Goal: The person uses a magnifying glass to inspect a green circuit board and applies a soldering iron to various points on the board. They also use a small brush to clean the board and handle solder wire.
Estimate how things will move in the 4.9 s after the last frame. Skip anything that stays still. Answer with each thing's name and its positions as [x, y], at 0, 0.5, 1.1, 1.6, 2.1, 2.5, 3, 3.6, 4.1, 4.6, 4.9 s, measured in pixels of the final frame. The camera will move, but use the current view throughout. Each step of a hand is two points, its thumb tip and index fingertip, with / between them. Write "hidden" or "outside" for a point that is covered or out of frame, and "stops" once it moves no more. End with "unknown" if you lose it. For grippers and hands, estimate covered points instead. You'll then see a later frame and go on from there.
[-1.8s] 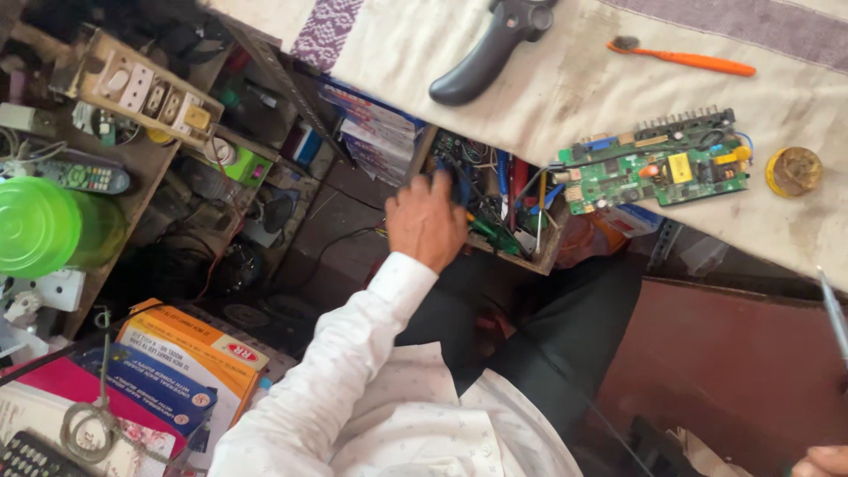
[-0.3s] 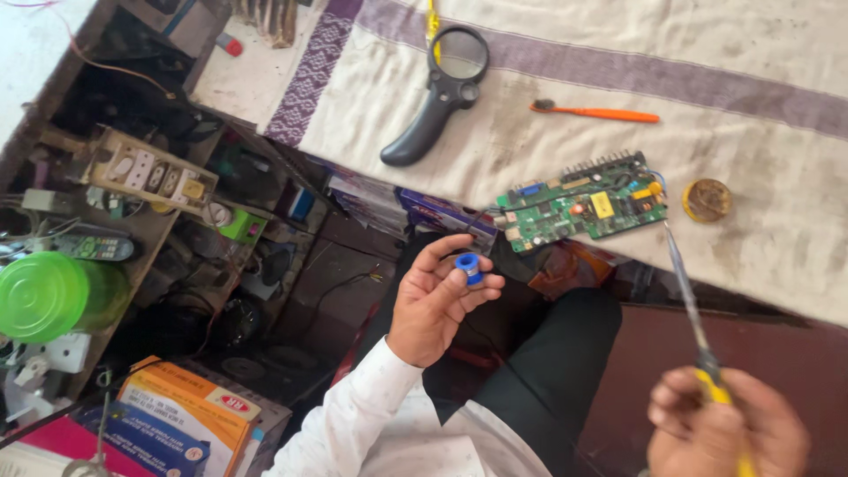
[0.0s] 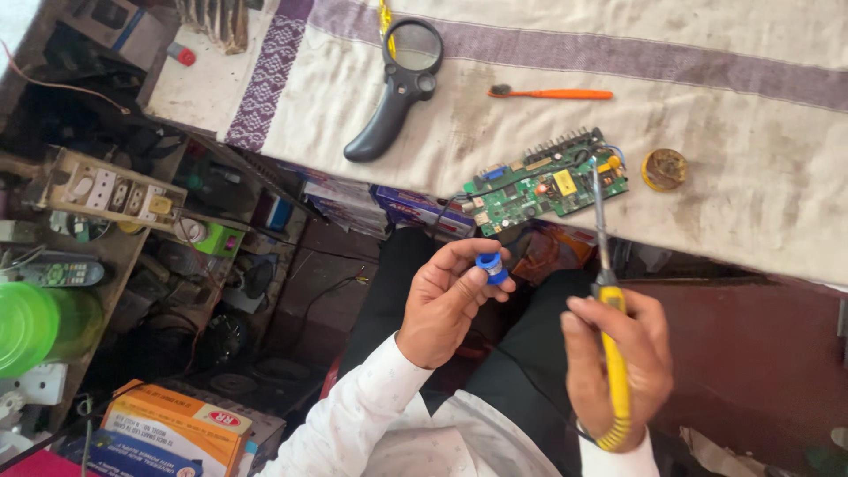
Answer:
yellow-handled soldering iron: [608, 289] [595, 287] [663, 278] [654, 364] [639, 363] [641, 364] [637, 364] [653, 363] [688, 351] [702, 330] [728, 343]
blue solder wire spool: [492, 268] [531, 299] [545, 277] [517, 228] [515, 235] [517, 238] [518, 237] [504, 225] [461, 121] [461, 108] [461, 108]
left hand: [480, 270]/[492, 248] [524, 307]/[533, 276] [560, 295]/[564, 277] [538, 234]/[542, 212] [536, 243]/[538, 221] [537, 246]/[541, 225] [538, 246]/[542, 225] [525, 235]/[526, 209] [466, 134]/[460, 98] [406, 128]/[372, 109] [413, 150]/[389, 128]
right hand: [572, 316]/[581, 303] [562, 309]/[570, 296] [617, 318]/[640, 299] [675, 383]/[674, 358] [665, 377]/[656, 353] [666, 379]/[657, 355] [664, 379]/[656, 355] [684, 380]/[660, 353] [728, 359]/[682, 342] [736, 350]/[715, 327] [770, 359]/[739, 335]

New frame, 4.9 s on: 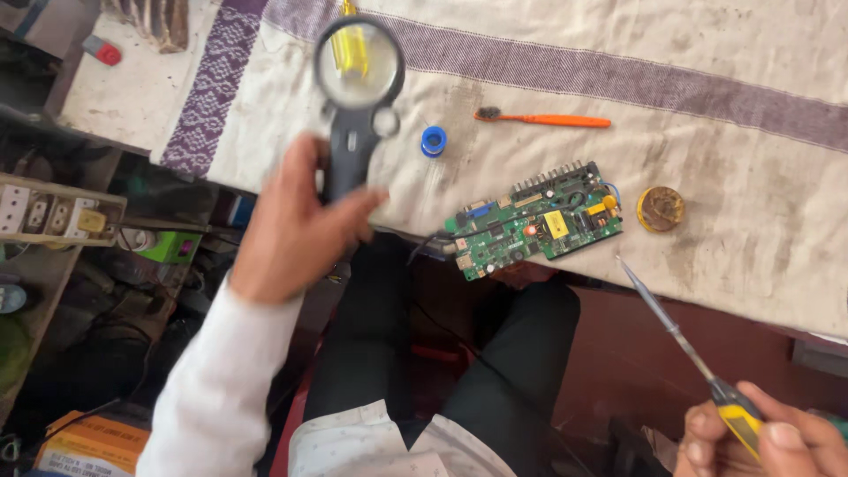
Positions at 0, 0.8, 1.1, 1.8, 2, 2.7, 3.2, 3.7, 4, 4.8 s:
yellow-handled soldering iron: [731, 404] [678, 431] [669, 427] [656, 408] [660, 412] [655, 411] [651, 414] [652, 416] [649, 415] [642, 412]
black magnifying glass: [354, 130] [521, 289] [522, 300] [515, 294] [519, 301] [515, 294] [514, 293] stops
left hand: [379, 199]/[349, 167] [522, 333]/[522, 297] [520, 343]/[521, 307] [510, 338]/[516, 305] [517, 345]/[522, 307] [509, 338]/[515, 308] [511, 337]/[516, 303] stops
right hand: [777, 428]/[744, 395] [691, 406]/[661, 428] [681, 407]/[651, 428] [681, 401]/[655, 418] [681, 399]/[651, 419] [676, 393]/[647, 412] [672, 394]/[643, 414] [678, 399]/[653, 411] [674, 406]/[652, 409] [659, 398]/[631, 415]

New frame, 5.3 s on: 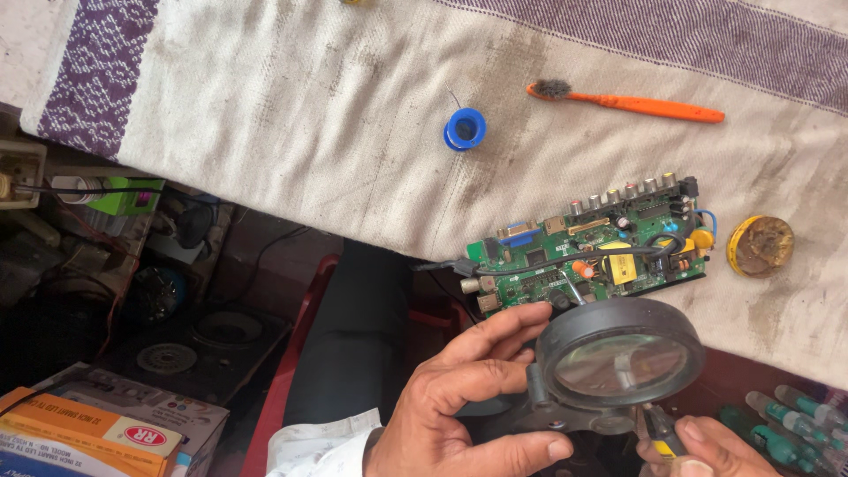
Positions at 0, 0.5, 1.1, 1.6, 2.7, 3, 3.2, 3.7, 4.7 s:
yellow-handled soldering iron: [660, 432] [657, 433] [652, 437] [639, 441] [664, 435] [703, 423] [696, 418] stops
right hand: [692, 425]/[646, 443] [681, 424]/[646, 443] [677, 427]/[643, 445] [664, 431]/[632, 445] [689, 431]/[651, 435] [737, 424]/[705, 421] [732, 432]/[704, 428] [734, 429]/[705, 429] [729, 429]/[697, 431]

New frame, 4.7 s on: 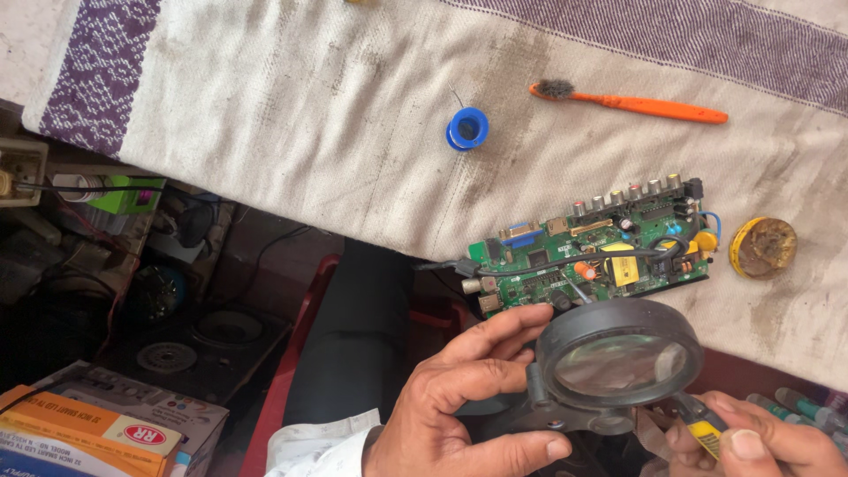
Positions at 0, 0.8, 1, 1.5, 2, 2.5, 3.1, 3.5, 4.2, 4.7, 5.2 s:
yellow-handled soldering iron: [697, 419] [699, 419] [696, 418] [699, 421] [699, 422] [700, 424] [699, 424] [699, 423] [713, 327] [638, 156] [628, 143]
black magnifying glass: [570, 411] [567, 410] [568, 413] [568, 414] [569, 414] [570, 415] [569, 414] [566, 411] [545, 416] [450, 383] [446, 371]
left hand: [553, 456]/[554, 391] [551, 456]/[553, 393] [551, 458]/[551, 396] [558, 457]/[555, 393] [552, 458]/[555, 393] [552, 460]/[555, 395] [561, 461]/[554, 398] [554, 454]/[556, 389] [519, 466]/[537, 392] [444, 427]/[463, 371] [440, 413]/[455, 364]
right hand: [734, 430]/[701, 431] [728, 409]/[693, 427] [731, 429]/[703, 433] [728, 404]/[688, 429] [729, 411]/[692, 428] [728, 409]/[692, 431] [733, 413]/[693, 439] [729, 409]/[689, 430] [763, 341]/[740, 339] [694, 128]/[664, 159] [680, 115]/[658, 154]

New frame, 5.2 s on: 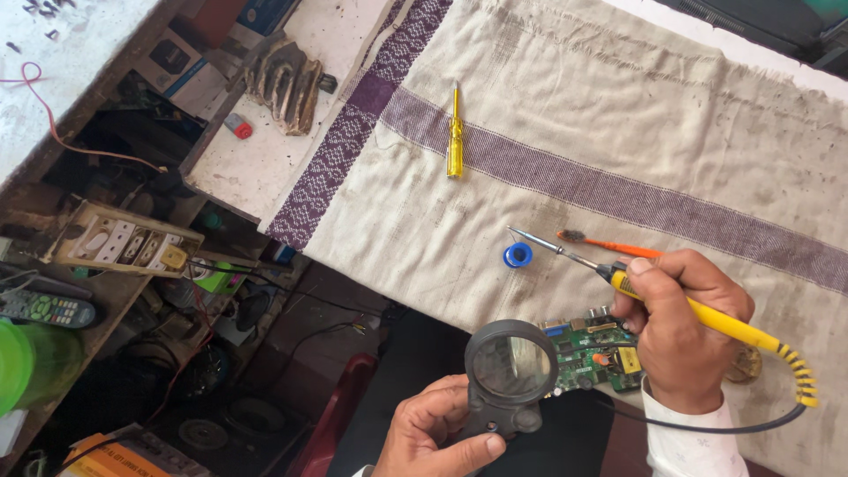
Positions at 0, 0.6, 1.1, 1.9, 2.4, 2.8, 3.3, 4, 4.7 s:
yellow-handled soldering iron: [617, 277] [639, 284] outside outside outside outside outside outside outside
black magnifying glass: [502, 413] [510, 418] [600, 453] [594, 456] [592, 455] [591, 456] [592, 456] [590, 456] [582, 447]
left hand: [496, 445]/[508, 410] [505, 450]/[517, 411] outside/[595, 439] outside/[588, 442] outside/[586, 438] stops
right hand: [643, 266]/[634, 285] [673, 275]/[661, 294] outside outside outside outside outside outside outside

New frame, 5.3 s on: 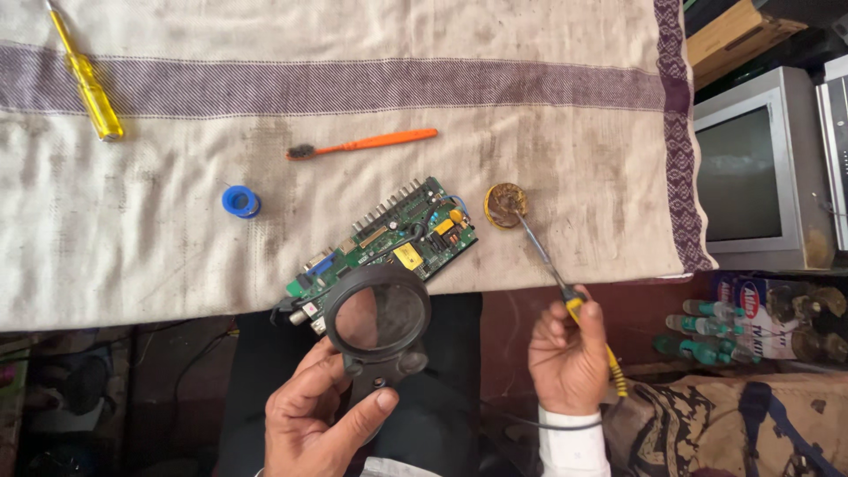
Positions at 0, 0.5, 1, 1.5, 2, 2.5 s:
yellow-handled soldering iron: [572, 301] [583, 308] [589, 328] [532, 371] [509, 366] [509, 365]
black magnifying glass: [380, 366] [379, 369] [389, 380] stops
left hand: [390, 400]/[383, 356] [389, 404]/[381, 356] [393, 417]/[382, 365] [396, 423]/[386, 375] stops
right hand: [600, 311]/[584, 295] [605, 316]/[588, 300] [615, 335]/[594, 333] [556, 375]/[540, 360] [535, 369]/[532, 366] [534, 367]/[532, 365]

